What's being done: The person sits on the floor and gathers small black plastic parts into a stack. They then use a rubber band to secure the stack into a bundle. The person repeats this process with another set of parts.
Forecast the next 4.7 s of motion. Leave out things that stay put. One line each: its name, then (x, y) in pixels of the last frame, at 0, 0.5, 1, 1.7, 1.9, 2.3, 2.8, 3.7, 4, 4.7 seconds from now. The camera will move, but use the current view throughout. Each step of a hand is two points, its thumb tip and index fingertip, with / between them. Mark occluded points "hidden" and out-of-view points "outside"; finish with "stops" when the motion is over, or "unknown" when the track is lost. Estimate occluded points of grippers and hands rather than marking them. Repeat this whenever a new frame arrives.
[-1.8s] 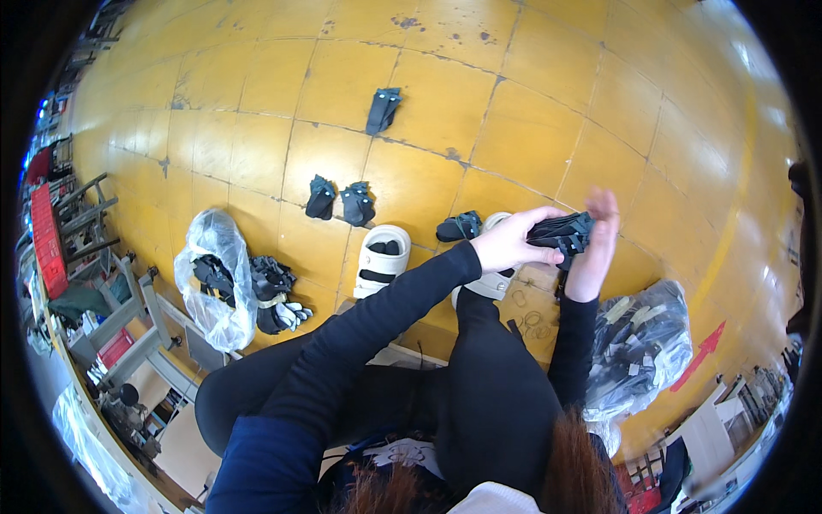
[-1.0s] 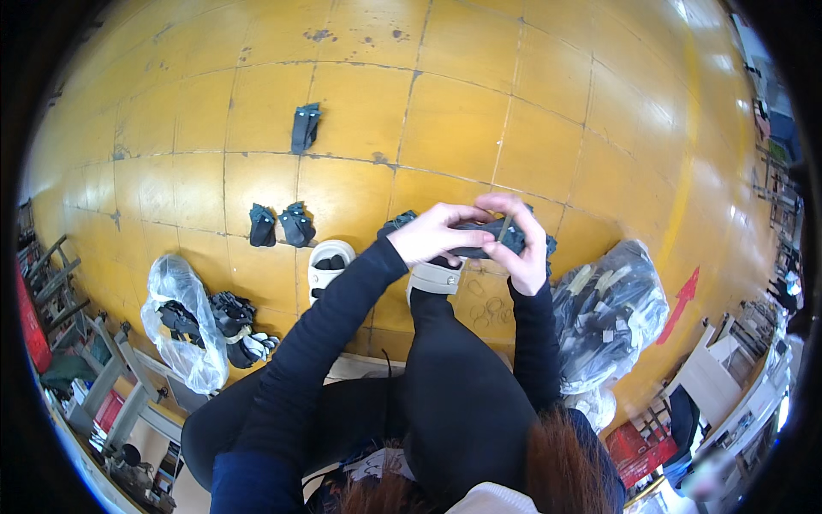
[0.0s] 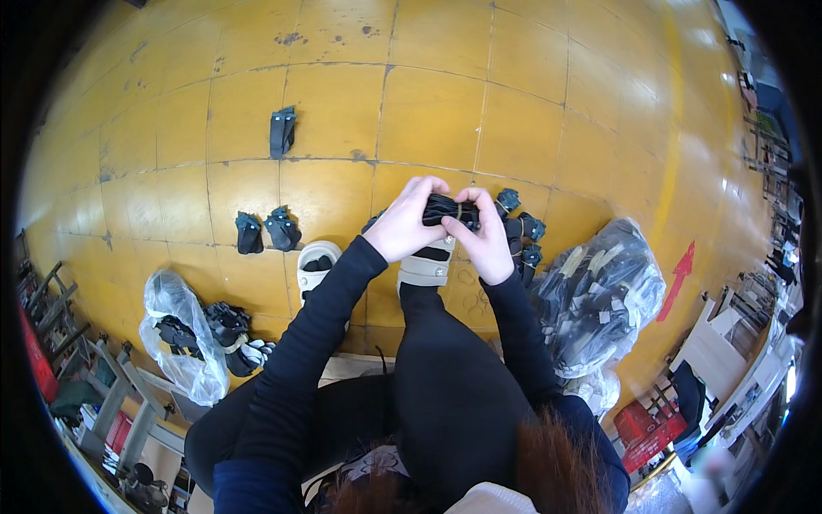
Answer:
stack of black parts with green tips: (450, 212) (480, 194) (491, 190) stops
stack of black parts with green tips: (283, 229) (277, 223) (282, 223) (284, 217) (296, 201) (304, 191) (361, 191) (356, 164) (435, 229) (473, 261)
yellow rubber band: (459, 212) (485, 192) stops
yellow rubber band: hidden hidden (476, 272) (454, 287) (441, 292) (446, 293) (482, 260) (421, 188) (431, 217) (476, 261)
left hand: (446, 227)/(445, 192) (294, 218)/(263, 224) (301, 229)/(271, 236) (299, 217)/(284, 217) (315, 199)/(308, 197) (326, 193)/(321, 187) (363, 195)/(373, 190) (368, 186)/(369, 174) (415, 254)/(421, 227) (374, 188)/(369, 200)
right hand: (448, 219)/(460, 199) (485, 206)/(499, 184) (471, 280)/(479, 278) (453, 289)/(456, 289) (446, 295)/(448, 296) (452, 290)/(450, 283) (477, 257)/(482, 251) (498, 208)/(459, 186) (424, 224)/(427, 208) (487, 245)/(485, 241)

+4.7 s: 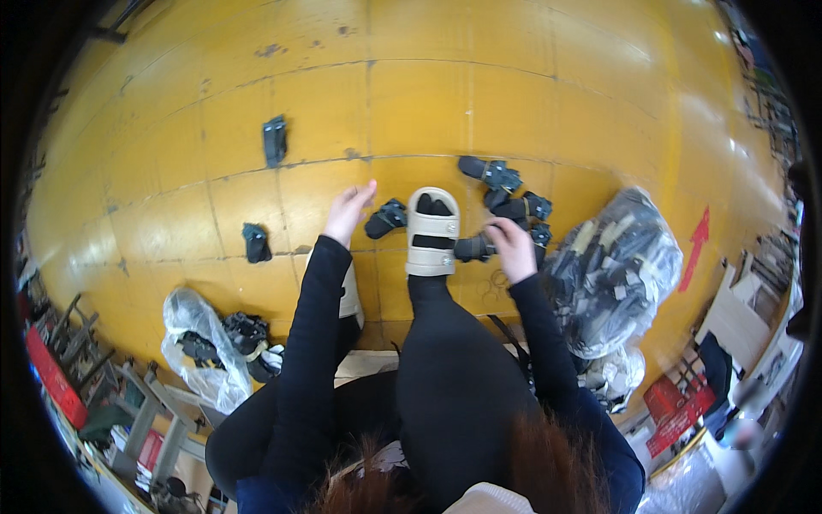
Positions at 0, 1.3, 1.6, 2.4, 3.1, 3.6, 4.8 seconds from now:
stack of black parts with green tips: (479, 247) (531, 243) stops
stack of black parts with green tips: (275, 141) (321, 163) (358, 187) (431, 189) (342, 204) (372, 187) (401, 289)
yellow rubber band: (483, 247) (533, 245) hidden hidden hidden hidden hidden
yellow rubber band: hidden (475, 248) (472, 242) (453, 210) hidden hidden (412, 243)
left hand: (372, 184)/(369, 196) (326, 161)/(331, 159) (392, 204)/(396, 194) (455, 202)/(450, 166) (396, 196)/(381, 184) (410, 187)/(400, 168) (406, 268)/(420, 251)
right hand: (493, 230)/(490, 226) (477, 245)/(481, 244) (454, 217)/(456, 215) (467, 193)/(464, 194) (431, 202)/(429, 199) (496, 223)/(487, 212) (400, 248)/(399, 207)

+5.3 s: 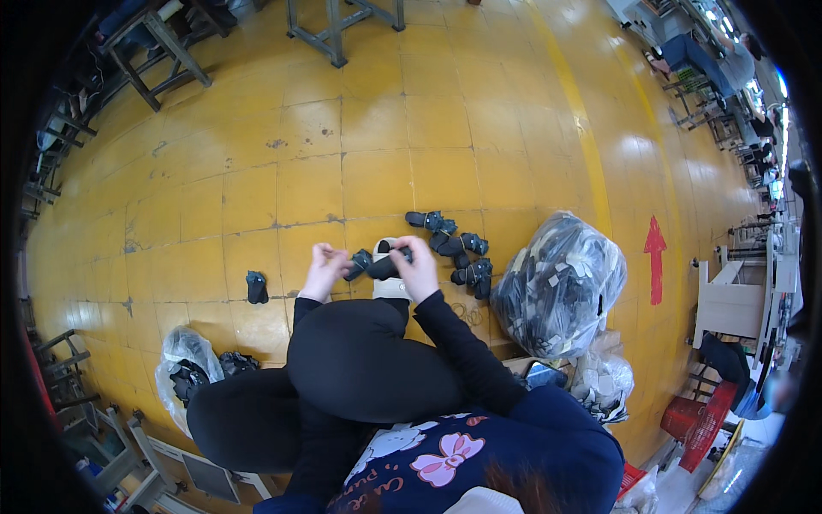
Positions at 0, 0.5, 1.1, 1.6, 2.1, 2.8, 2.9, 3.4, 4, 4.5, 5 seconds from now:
stack of black parts with green tips: (389, 265) (462, 266) (469, 273) stops
stack of black parts with green tips: (257, 287) (257, 287) (261, 284) (258, 285) (258, 279) (268, 279) (257, 279) (226, 197) (250, 255) (271, 298) (297, 272)
yellow rubber band: hidden hidden hidden hidden hidden (446, 315) (446, 315) (450, 312) (457, 293) (437, 259) (393, 236)
left hand: (343, 249)/(340, 250) (326, 276)/(326, 275) (261, 297)/(245, 302) (266, 291)/(254, 301) (269, 289)/(251, 291) (283, 287)/(269, 285) (269, 285)/(258, 284) (229, 205)/(223, 200) (275, 241)/(276, 221) (319, 276)/(323, 257) (346, 279)/(354, 242)
right hand: (396, 252)/(400, 245) (478, 257)/(481, 253) (466, 324)/(468, 311) (467, 324)/(470, 320) (459, 321)/(461, 318) (451, 312)/(446, 309) (451, 313)/(447, 310) (450, 313)/(450, 302) (465, 290)/(468, 276) (445, 258)/(447, 237) (405, 218)/(409, 186)

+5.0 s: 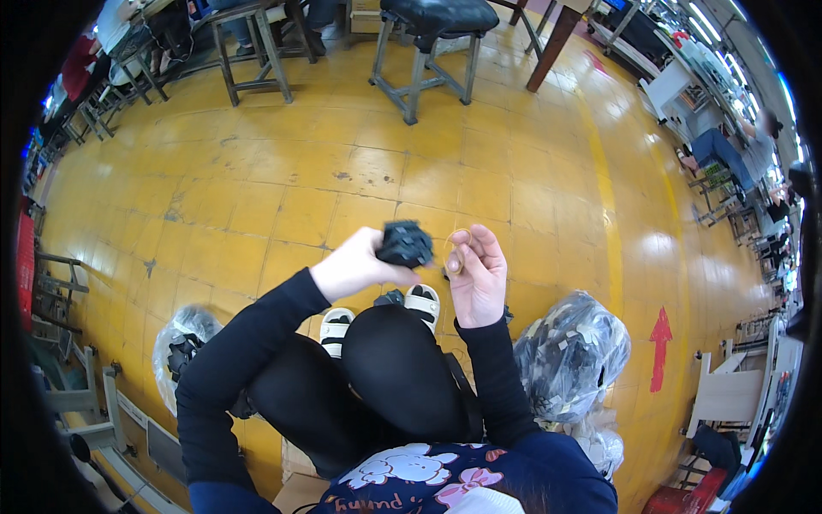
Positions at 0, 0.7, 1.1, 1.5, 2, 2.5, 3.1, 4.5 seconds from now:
stack of black parts with green tips: (405, 245) (380, 241) (396, 246) (389, 244) (387, 236) (397, 240) (408, 244) (471, 363)
yellow rubber band: (452, 261) (415, 257) (426, 265) (420, 261) (431, 241) (388, 241) (419, 244) hidden
left hand: (410, 283)/(421, 258) (394, 275)/(404, 252) (407, 279)/(412, 260) (399, 266)/(403, 264) (394, 265)/(405, 249) (392, 262)/(395, 247) (398, 282)/(406, 267) (399, 422)/(433, 399)
right hand: (464, 249)/(471, 226) (463, 342)/(463, 327) (439, 249)/(420, 243) (471, 235)/(456, 252) (432, 252)/(433, 224) (362, 289)/(363, 249) (399, 264)/(411, 216) (397, 305)/(394, 291)

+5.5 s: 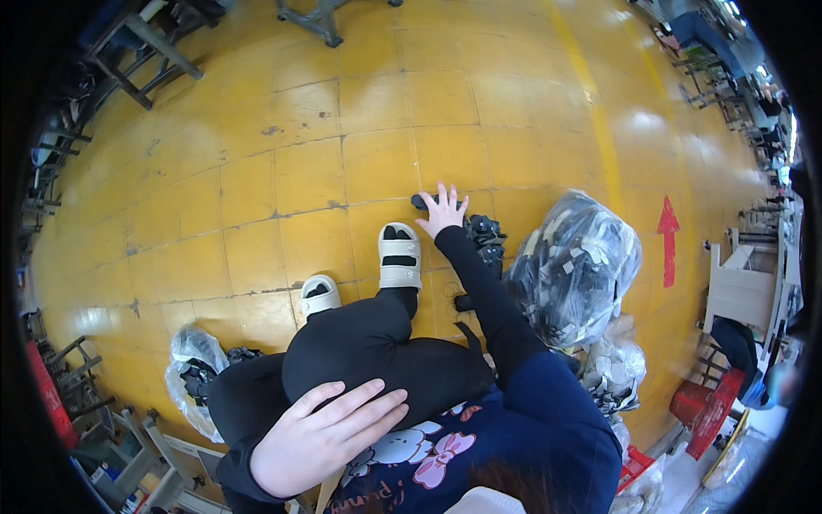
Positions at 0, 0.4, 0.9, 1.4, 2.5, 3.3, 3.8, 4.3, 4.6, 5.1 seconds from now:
stack of black parts with green tips: (430, 202) (462, 223) hidden hidden hidden hidden hidden hidden hidden hidden
large tied bundle of black and gray pieces: hidden (256, 371) (256, 371) (256, 371) (267, 364) (281, 246) (336, 258) (328, 260) stops
left hand: (369, 434)/(396, 410) (372, 433)/(403, 397) (280, 358)/(265, 327) (278, 361)/(277, 358) (280, 364)/(250, 365) (271, 255)/(269, 251) (334, 273)/(325, 267) stops
right hand: (424, 221)/(427, 194) (459, 230)/(463, 213) (472, 224)/(472, 200) unknown

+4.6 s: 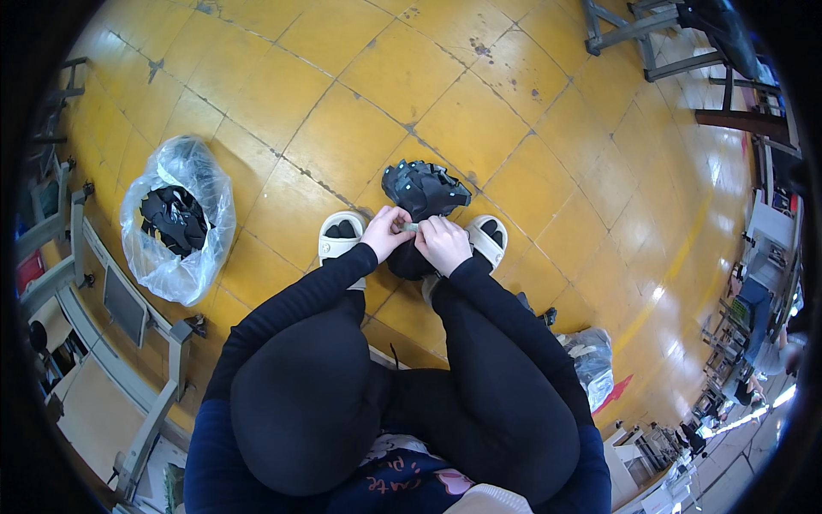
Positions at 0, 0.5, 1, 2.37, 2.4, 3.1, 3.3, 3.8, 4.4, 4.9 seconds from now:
large tied bundle of black and gray pieces: (419, 221) (420, 220) (421, 220) (415, 225) (414, 226) (399, 218) (401, 221) stops
left hand: (411, 235)/(407, 223) (411, 231)/(408, 221) (409, 228)/(408, 222) (404, 235)/(401, 231) (406, 234)/(403, 231) (382, 227)/(380, 223) (395, 231)/(393, 228) (402, 232)/(398, 230) (396, 240)/(396, 227) (399, 239)/(403, 229)
right hand: (423, 232)/(429, 233) (426, 229)/(429, 226) (420, 227)/(423, 226) (412, 235)/(413, 231) (413, 237)/(415, 233) (407, 238)/(403, 229) (407, 236)/(404, 228) (408, 235)/(414, 231) stops

